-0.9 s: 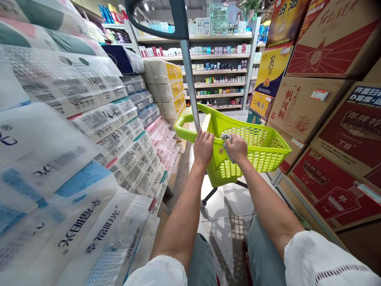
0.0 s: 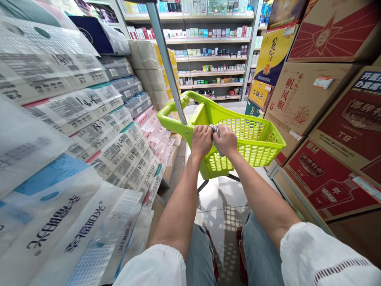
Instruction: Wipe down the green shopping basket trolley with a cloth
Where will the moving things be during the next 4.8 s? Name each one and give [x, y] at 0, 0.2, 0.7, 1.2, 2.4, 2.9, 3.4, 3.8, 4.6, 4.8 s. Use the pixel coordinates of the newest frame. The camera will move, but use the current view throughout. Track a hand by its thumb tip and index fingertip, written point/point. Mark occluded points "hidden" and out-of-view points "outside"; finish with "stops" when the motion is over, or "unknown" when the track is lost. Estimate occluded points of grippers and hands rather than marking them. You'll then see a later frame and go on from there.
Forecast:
green shopping basket trolley: [223, 139] [221, 138] [220, 140] [219, 131] [217, 132] [213, 134] [211, 133] [208, 133] stops
grey and white striped cloth: [215, 137] [227, 140] [223, 139] [227, 139] [222, 140] [230, 142] [240, 144] [227, 142] [237, 144] [236, 143]
left hand: [212, 134]/[212, 135] [212, 133]/[212, 135] [211, 133]/[211, 134] [221, 136]/[223, 137] [218, 139]/[219, 140] [216, 136]/[217, 139] [221, 138]/[220, 141] [220, 140]/[220, 142] [220, 138]/[219, 142] [227, 140]/[226, 142]
right hand: [216, 133]/[215, 129] [228, 135]/[228, 132] [224, 134]/[224, 131] [226, 141]/[224, 130] [221, 142]/[221, 131] [229, 143]/[228, 134] [238, 145]/[237, 136] [226, 144]/[225, 135] [235, 145]/[234, 136] [236, 144]/[235, 136]

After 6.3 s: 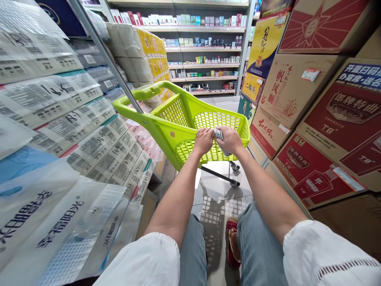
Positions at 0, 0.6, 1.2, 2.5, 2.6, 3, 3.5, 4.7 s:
green shopping basket trolley: [189, 126] [188, 125] [187, 123] [186, 124] [186, 123] [187, 123] [187, 122] [196, 122]
grey and white striped cloth: [220, 137] [223, 137] [222, 138] [231, 143] [236, 144] [233, 143] [235, 145] [225, 146]
left hand: [214, 134]/[215, 137] [219, 137]/[221, 139] [218, 136]/[219, 138] [224, 138]/[224, 142] [225, 138]/[224, 142] [226, 138]/[224, 143] [223, 139]/[220, 144] [213, 144]/[213, 149]
right hand: [219, 139]/[217, 129] [222, 139]/[222, 130] [221, 140]/[220, 131] [229, 144]/[225, 137] [234, 145]/[229, 137] [231, 145]/[226, 137] [232, 146]/[228, 140] [223, 149]/[218, 141]

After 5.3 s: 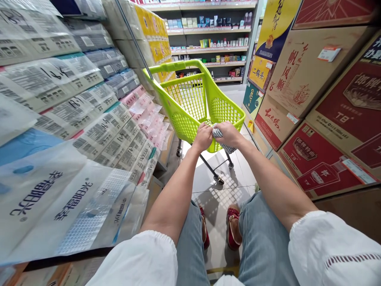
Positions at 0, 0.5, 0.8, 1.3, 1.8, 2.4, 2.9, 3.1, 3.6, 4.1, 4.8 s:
green shopping basket trolley: [196, 107] [200, 106] [204, 106] [214, 104] [214, 103] [210, 104] [208, 104] stops
grey and white striped cloth: [220, 136] [226, 136] [219, 138] [238, 133] [228, 134] [227, 134] [222, 134] [226, 133] [226, 132] [215, 134] [218, 133]
right hand: [219, 138]/[215, 130] [222, 137]/[221, 134] [216, 139]/[212, 129] [234, 134]/[231, 126] [227, 136]/[223, 128] [226, 135]/[223, 127] [220, 136]/[217, 128] [224, 134]/[222, 127] [225, 134]/[222, 126] [214, 136]/[210, 128] [217, 133]/[215, 127]

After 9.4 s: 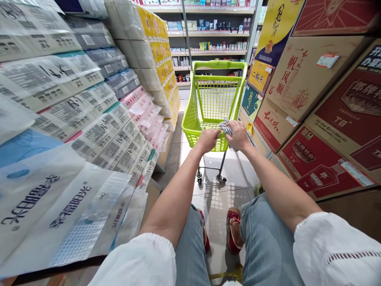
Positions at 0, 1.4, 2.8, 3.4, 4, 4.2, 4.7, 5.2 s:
grey and white striped cloth: [226, 129] [219, 140] [220, 142] [213, 142] [211, 144] [208, 137] [210, 141] [218, 147]
left hand: [218, 135]/[220, 135] [211, 132]/[212, 135] [211, 133]/[213, 135] [202, 133]/[204, 132] [206, 133]/[207, 134] [203, 134]/[208, 134] [206, 133]/[209, 133] [206, 133]/[209, 129]
right hand: [229, 134]/[226, 127] [219, 149]/[215, 148] [219, 148]/[216, 146] [216, 143]/[213, 138] [214, 145]/[211, 142] [212, 137]/[209, 133] [214, 142]/[211, 138] [218, 148]/[215, 146]

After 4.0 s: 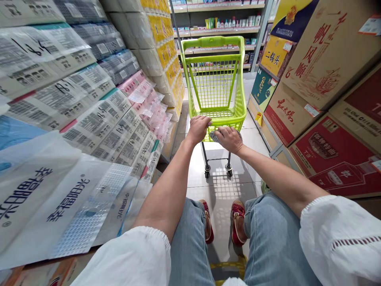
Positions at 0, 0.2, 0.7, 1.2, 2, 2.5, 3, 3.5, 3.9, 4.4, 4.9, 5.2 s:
grey and white striped cloth: [215, 136] [213, 128] [214, 132] [223, 139] [216, 137] [220, 137] [222, 126] [217, 125] [215, 138] [216, 127] [216, 132] [220, 119]
left hand: [210, 123]/[212, 124] [207, 124]/[212, 124] [211, 123]/[213, 124] [210, 123]/[214, 119] [212, 121]/[214, 123] [217, 120]/[218, 122] [216, 122]/[220, 121] [213, 121]/[217, 123] [214, 120]/[218, 122] [214, 121]/[219, 122] [215, 120]/[217, 123] [213, 121]/[215, 125]
right hand: [218, 136]/[215, 133] [217, 128]/[214, 123] [219, 133]/[216, 129] [224, 140]/[220, 138] [218, 138]/[216, 135] [222, 139]/[218, 136] [223, 127]/[222, 121] [219, 126]/[219, 120] [216, 140]/[213, 137] [219, 128]/[217, 121] [219, 133]/[216, 129] [221, 121]/[222, 112]

